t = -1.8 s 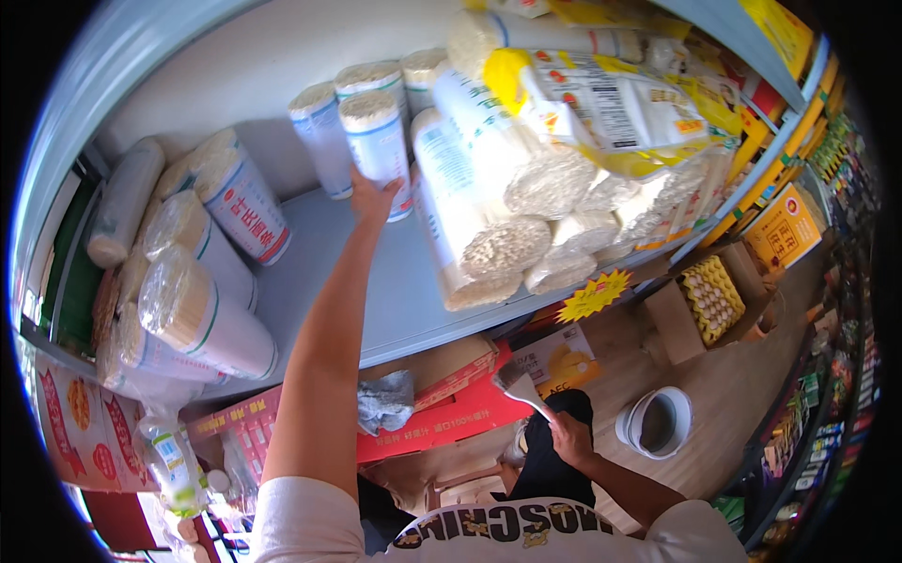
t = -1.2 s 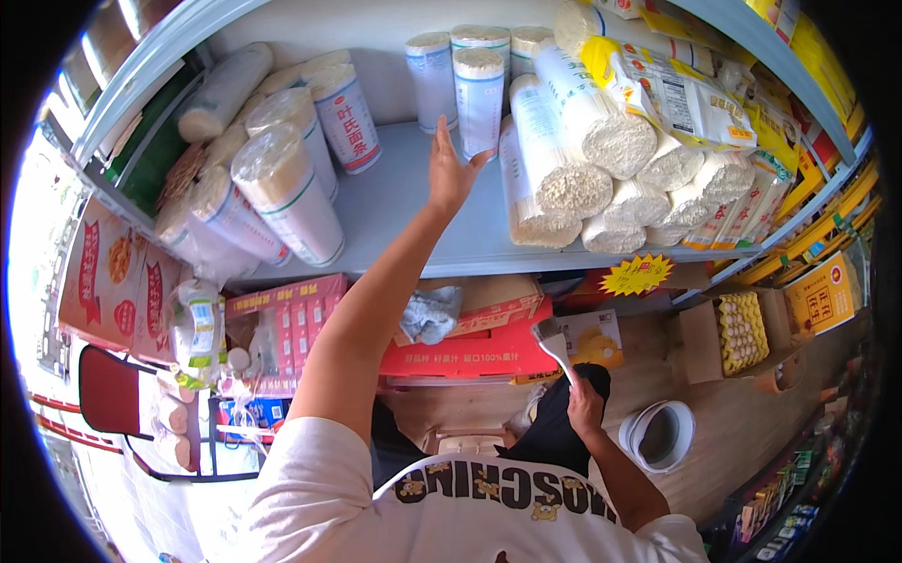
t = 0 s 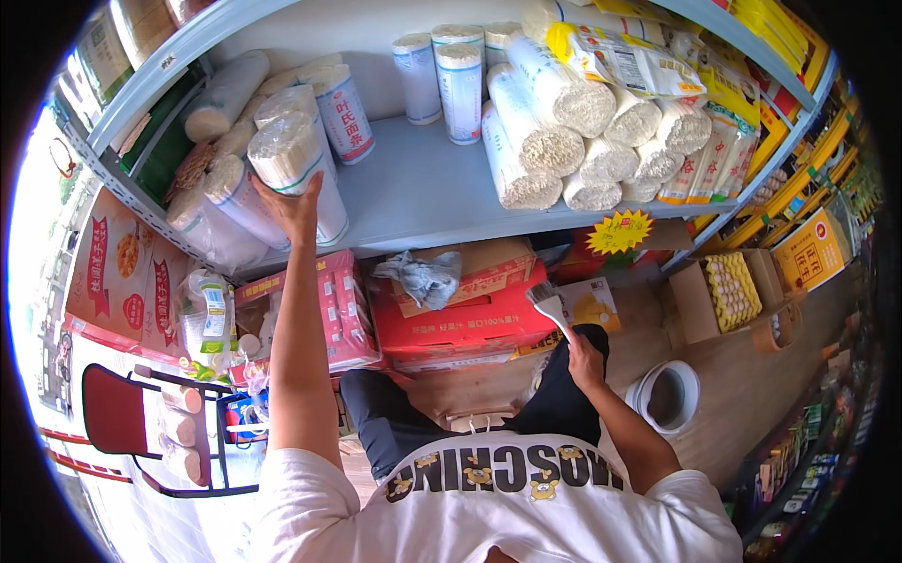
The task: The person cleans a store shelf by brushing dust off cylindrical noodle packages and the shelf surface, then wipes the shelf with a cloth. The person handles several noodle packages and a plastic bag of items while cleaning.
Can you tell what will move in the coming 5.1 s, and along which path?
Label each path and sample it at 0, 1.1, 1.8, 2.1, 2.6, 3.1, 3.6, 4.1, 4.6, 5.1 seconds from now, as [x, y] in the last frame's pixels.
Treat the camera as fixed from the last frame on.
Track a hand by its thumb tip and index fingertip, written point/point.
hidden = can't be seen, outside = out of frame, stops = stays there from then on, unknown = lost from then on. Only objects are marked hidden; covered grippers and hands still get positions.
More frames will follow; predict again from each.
white-handled brush: [554, 311] [554, 310] [551, 308] [552, 308] [553, 309] [555, 309] [552, 309] [551, 307] [561, 311] [537, 295]
large noodle pack with green band: [300, 177] [300, 177] [293, 184] [318, 174] [460, 125] [466, 118] [460, 114] [454, 112] [470, 118] [470, 118]
left hand: [322, 174]/[250, 173] [317, 178]/[260, 178] [309, 184]/[260, 183] [324, 176]/[278, 174] [477, 131]/[425, 111] [485, 141]/[424, 113] [478, 158]/[423, 142] [473, 164]/[418, 143] [419, 198]/[381, 175] [344, 254]/[327, 239]

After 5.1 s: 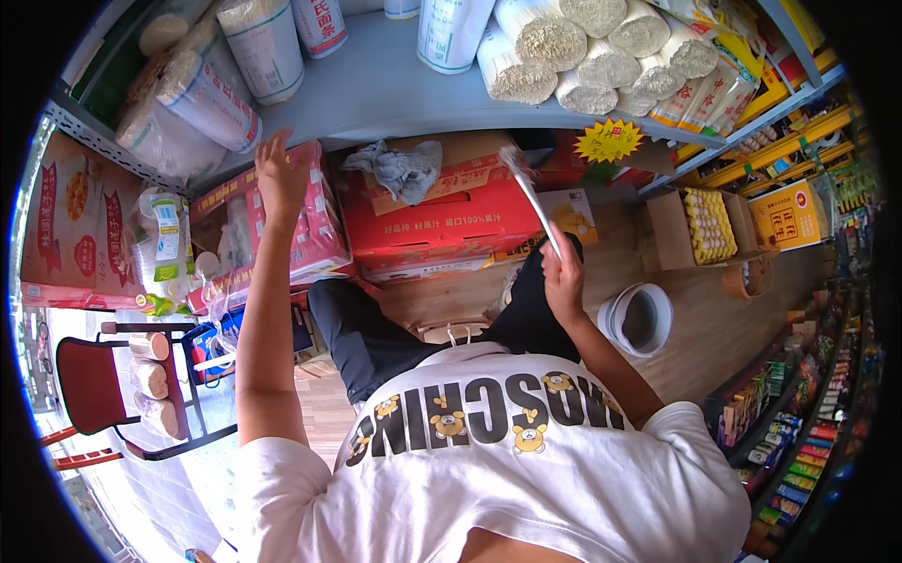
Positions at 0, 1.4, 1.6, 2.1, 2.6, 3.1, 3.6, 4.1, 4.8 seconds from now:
white-handled brush: [527, 190] [366, 9] [368, 29] [326, 121] [309, 118] stops
noodle pack with red lettering: [321, 24] [321, 24] [321, 24] [321, 24] [321, 24] [321, 24] [318, 8] [321, 4] outside
left hand: [311, 147]/[292, 131] [322, 156]/[306, 141] [320, 157]/[304, 142] [321, 153]/[285, 113] [321, 152]/[294, 114] [318, 151]/[304, 133] stops
right hand: [550, 250]/[552, 223] [381, 26]/[380, 26] [381, 46]/[380, 46] [379, 141]/[354, 126] [370, 123]/[343, 117] [316, 32]/outside [302, 24]/outside [307, 18]/outside outside

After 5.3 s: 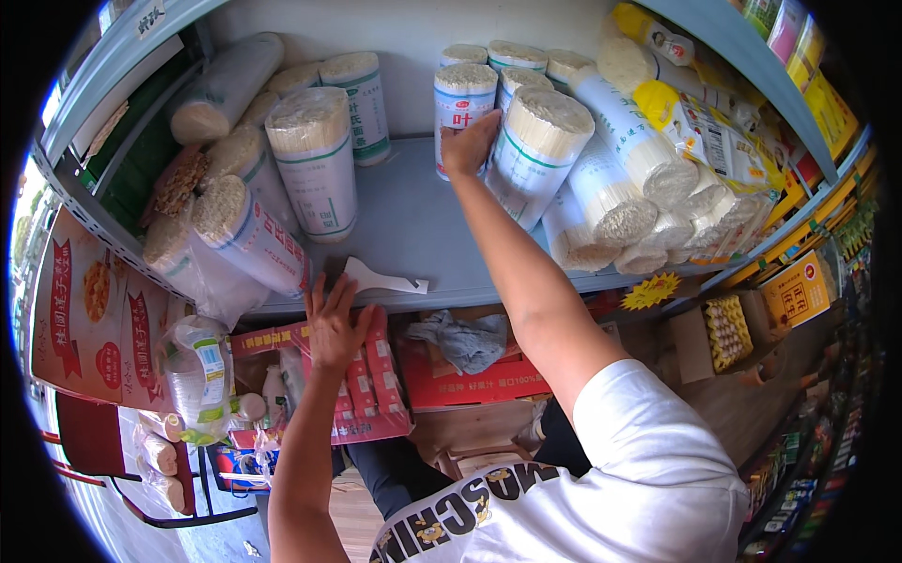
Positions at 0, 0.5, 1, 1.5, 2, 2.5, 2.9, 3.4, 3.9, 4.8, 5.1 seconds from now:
large noodle pack with green band: [314, 163] [314, 163] [314, 163] [314, 163] [314, 163] [314, 163] [314, 163] [314, 163] [314, 163] [321, 165] [338, 169]
left hand: [366, 307]/[353, 285] [365, 309]/[351, 286] [364, 308]/[351, 286] [365, 311]/[352, 288] [360, 303]/[349, 282] [359, 297]/[348, 277] [362, 297]/[352, 277] [362, 299]/[352, 280] [362, 302]/[350, 282] [361, 306]/[349, 283] [357, 294]/[330, 260]
right hand: [443, 128]/[501, 111] [435, 150]/[433, 133] [420, 163]/[408, 153] [407, 177]/[395, 170] [463, 242]/[452, 238] [489, 260]/[481, 258] [515, 441]/[509, 439] [401, 266]/[398, 251] [321, 214]/[363, 155] [313, 177]/[352, 126] [330, 183]/[373, 135]

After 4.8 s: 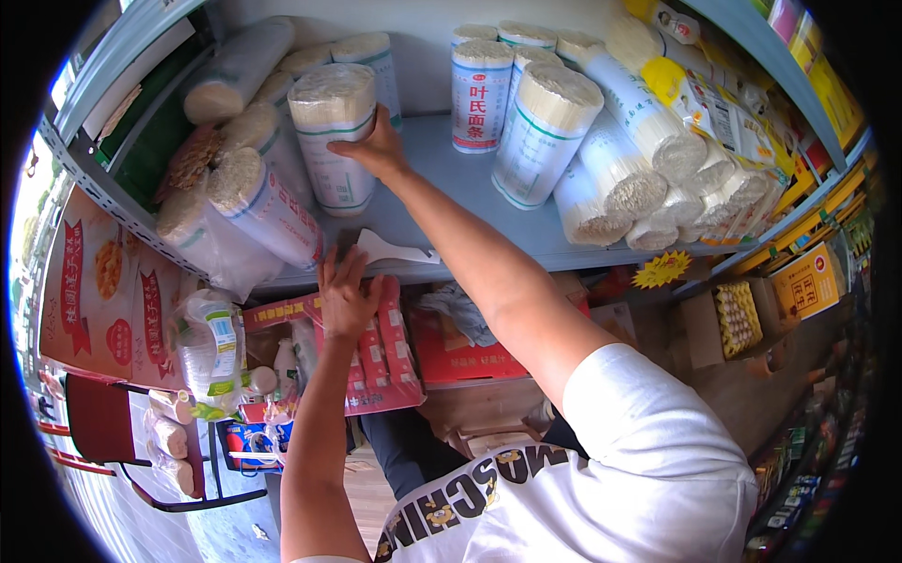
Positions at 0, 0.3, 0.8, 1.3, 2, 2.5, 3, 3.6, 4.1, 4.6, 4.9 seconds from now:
white-handled brush: [379, 248] [379, 248] [379, 248] [379, 248] [379, 248] [379, 248] [379, 248] [379, 248] [377, 247] [387, 187] [409, 129]
large noodle pack with green band: [337, 138] [354, 140] [408, 124] [483, 117] [475, 110] [473, 117] stops
left hand: [376, 278]/[364, 255] [372, 266]/[345, 231] [422, 183]/[369, 142] [477, 161]/[430, 117] [495, 166]/[426, 141] [473, 181]/[418, 144] [379, 252]/[352, 214] [352, 293]/[333, 269] [354, 293]/[338, 274] [359, 296]/[339, 276] [364, 299]/[343, 278]
right hand: [329, 151]/[367, 103] [346, 156]/[388, 111] [403, 160]/[445, 106] [482, 170]/[509, 127] [521, 206]/[549, 168] [510, 236]/[522, 199] [511, 238]/[512, 208] [500, 251]/[492, 231] [412, 260]/[401, 240] [415, 205]/[407, 192] [401, 147]/[397, 141]

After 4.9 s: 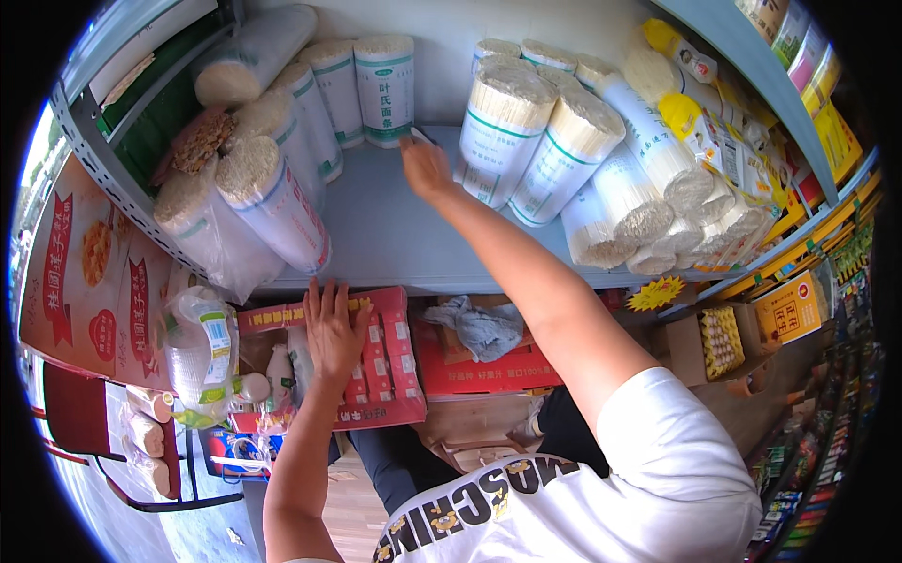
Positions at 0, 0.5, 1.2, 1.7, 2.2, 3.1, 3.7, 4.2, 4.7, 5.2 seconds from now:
white-handled brush: [421, 138] [403, 235] [454, 235] [454, 232] [455, 233] [456, 232] [458, 232] [470, 226] [588, 241] [609, 337]
noodle pack with green lettering: [386, 91] [386, 91] [386, 91] [386, 91] [391, 91] [389, 93] [364, 128] [379, 176] [468, 229] [494, 231]
left hand: [363, 308]/[342, 286] [360, 307]/[339, 287] [391, 89]/[362, 57] [388, 71]/[373, 49] [403, 92]/[372, 54] [401, 92]/[343, 63] [375, 152]/[300, 122] [401, 209]/[323, 183] [482, 275]/[446, 235] [519, 281]/[523, 244]
right hand: [410, 156]/[405, 148] [432, 263]/[419, 253] [494, 266]/[486, 245] [493, 267]/[486, 247] [493, 267]/[487, 247] [494, 266]/[488, 245] [496, 258]/[487, 242] [503, 255]/[498, 242] [598, 290]/[599, 259] [625, 353]/[612, 332]

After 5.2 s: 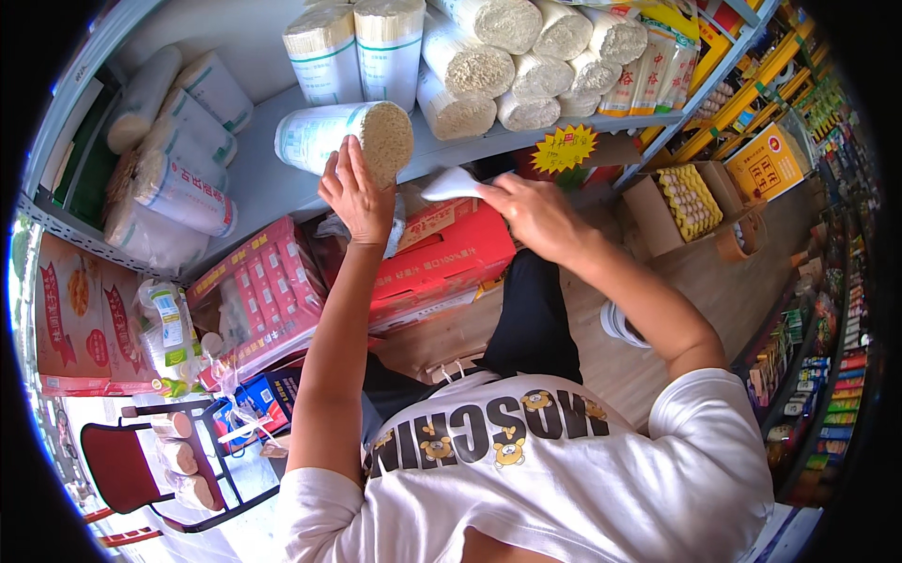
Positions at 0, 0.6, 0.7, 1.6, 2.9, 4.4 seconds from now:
white-handled brush: [454, 184] [451, 191] [446, 147] [494, 153] [433, 112] [438, 30]
noodle pack with green lettering: [342, 139] [346, 145] [347, 144] [349, 147] [357, 159] [400, 87]
left hand: [385, 174]/[351, 136] [389, 178]/[369, 138] [390, 177]/[371, 138] [394, 186]/[393, 144] [301, 141]/[298, 147] [421, 134]/[368, 118]
right hand: [510, 205]/[482, 186] [519, 204]/[493, 185] [510, 178]/[490, 156] [544, 183]/[528, 162] [427, 169]/[421, 160] [443, 92]/[434, 84]

